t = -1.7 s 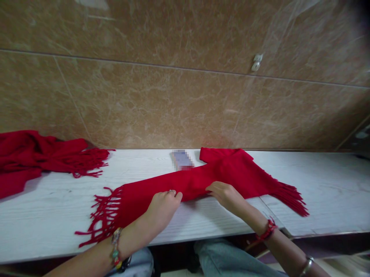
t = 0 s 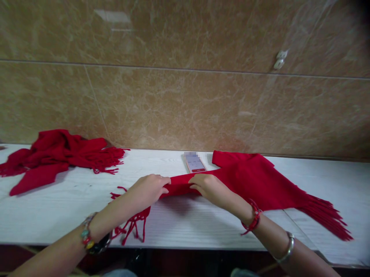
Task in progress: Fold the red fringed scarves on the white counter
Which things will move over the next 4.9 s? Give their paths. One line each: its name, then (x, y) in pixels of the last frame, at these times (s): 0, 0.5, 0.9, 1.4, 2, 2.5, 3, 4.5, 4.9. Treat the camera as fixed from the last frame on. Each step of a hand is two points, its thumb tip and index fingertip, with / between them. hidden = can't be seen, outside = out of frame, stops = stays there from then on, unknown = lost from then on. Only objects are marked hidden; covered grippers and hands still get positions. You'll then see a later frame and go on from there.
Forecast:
red fringed scarf: (228, 178) (227, 179) (224, 181) (222, 181) (221, 185) (219, 188) (217, 190) (217, 191) (214, 193)
left hand: (165, 189)/(167, 190) (153, 190)/(160, 191) (131, 186)/(143, 185) (137, 193)/(138, 197) (136, 219)/(133, 215) (148, 218)/(146, 207) (146, 208)/(147, 211) (96, 215)/(103, 216) (136, 217)/(141, 208)
right hand: (191, 187)/(187, 188) (194, 190)/(190, 190) (191, 191)/(189, 194) (188, 193)/(183, 194) (188, 208)/(183, 209) (188, 207)/(182, 209) (171, 228)/(162, 215) (166, 204)/(165, 206) (160, 220)/(159, 222)

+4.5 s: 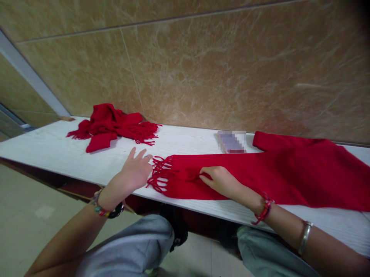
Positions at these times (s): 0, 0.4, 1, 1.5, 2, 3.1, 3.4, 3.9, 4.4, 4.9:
red fringed scarf: (265, 172) (263, 173) (267, 173) (269, 175) (273, 168) (268, 169) (266, 168) (268, 160) (272, 167) (274, 165)
left hand: (144, 174)/(148, 176) (175, 182)/(179, 176) (171, 183)/(177, 186) (182, 193)/(183, 183) (178, 157)/(176, 155) (183, 150)/(179, 148) (183, 143)/(179, 145) (190, 176)/(192, 169) (183, 162)/(195, 161) (190, 166)/(192, 165)
right hand: (202, 176)/(200, 178) (198, 189)/(196, 190) (203, 193)/(194, 190) (206, 208)/(193, 189) (210, 160)/(205, 152) (206, 145)/(205, 149) (207, 142)/(206, 146) (212, 172)/(209, 169) (231, 173)/(219, 170) (237, 176)/(228, 166)

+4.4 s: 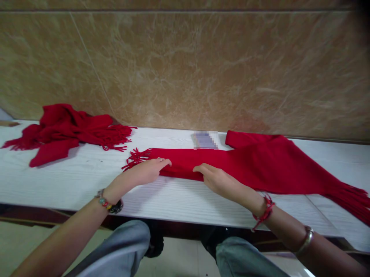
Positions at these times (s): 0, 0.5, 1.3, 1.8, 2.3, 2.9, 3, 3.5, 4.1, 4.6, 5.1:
red fringed scarf: (238, 166) (240, 164) (246, 158) (246, 158) (246, 157) (245, 161) (245, 161) (242, 168) stops
left hand: (157, 168)/(170, 165) (164, 172)/(166, 170) (175, 171)/(177, 171) (180, 172)/(183, 172) (180, 170)/(181, 172) (178, 169)/(182, 171) (177, 173)/(182, 175) (192, 187)/(197, 187) (182, 165)/(186, 158) (180, 165)/(188, 157) (174, 174)/(183, 162)
right hand: (203, 176)/(192, 173) (209, 178)/(201, 168) (228, 174)/(223, 172) (236, 173)/(232, 174) (236, 174)/(232, 177) (211, 173)/(209, 175) (211, 176)/(209, 178) (213, 192)/(208, 191) (214, 192)/(209, 192) (213, 190)/(206, 192) (216, 198)/(201, 187)

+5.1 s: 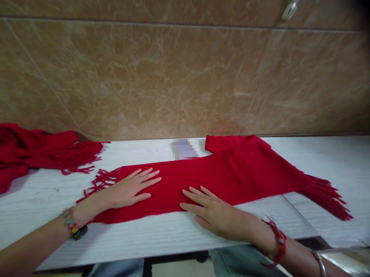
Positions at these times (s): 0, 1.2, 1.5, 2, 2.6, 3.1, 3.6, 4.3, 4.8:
red fringed scarf: (217, 175) (207, 181) (206, 180) (205, 180) (208, 181) (207, 182) (203, 179) stops
left hand: (150, 193)/(160, 178) (118, 202)/(133, 198) (120, 200)/(130, 194) (118, 197)/(123, 199) (117, 202)/(120, 203) (111, 220)/(125, 215) (104, 232)/(126, 217) (101, 234)/(124, 221) (110, 230)/(132, 216)
right hand: (195, 217)/(179, 206) (147, 217)/(140, 207) (149, 207)/(143, 199) (145, 202)/(141, 197) (145, 202)/(145, 204) (139, 213)/(137, 211) (134, 188)/(129, 181) (134, 174)/(133, 165) (138, 166)/(138, 167)

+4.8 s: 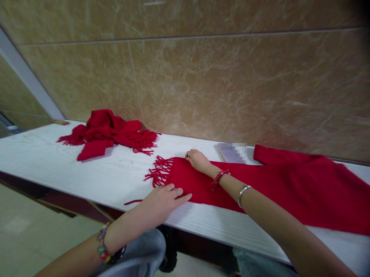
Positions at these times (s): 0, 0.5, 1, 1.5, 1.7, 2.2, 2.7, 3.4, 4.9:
red fringed scarf: (261, 182) (267, 182) (275, 182) (276, 182) (276, 183) (277, 191) (272, 187) (269, 186) (263, 191)
left hand: (173, 201)/(188, 197) (180, 199)/(196, 198) (189, 199)/(206, 198) (192, 199)/(207, 197) (194, 198)/(206, 196) (248, 218)/(255, 206) (243, 216)/(255, 208) (245, 215)/(254, 208) (243, 218)/(255, 208)
right hand: (187, 158)/(185, 158) (200, 183)/(190, 173) (204, 177)/(195, 169) (201, 172)/(194, 161) (202, 174)/(195, 164) (248, 167)/(246, 152) (254, 162)/(253, 164) (244, 161)/(242, 162) (223, 160)/(224, 160)

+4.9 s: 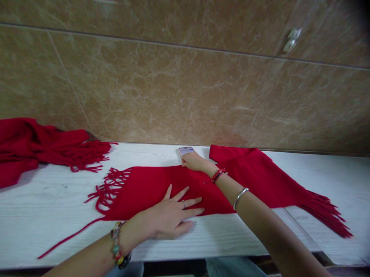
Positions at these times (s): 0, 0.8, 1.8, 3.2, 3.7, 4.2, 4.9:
red fringed scarf: (214, 191) (228, 176) (222, 184) (230, 182) (261, 170) (255, 176) (257, 173)
left hand: (193, 227)/(205, 212) (185, 202)/(184, 185) (170, 176)/(172, 167) (180, 157)/(177, 159) (256, 129)/(254, 132) (259, 150)/(253, 150) (238, 158)/(234, 154)
right hand: (183, 166)/(184, 166) (199, 188)/(194, 170) (191, 218)/(181, 213) (196, 199)/(194, 203) (331, 174)/(307, 168) (308, 191)/(291, 177) (304, 187)/(289, 182)

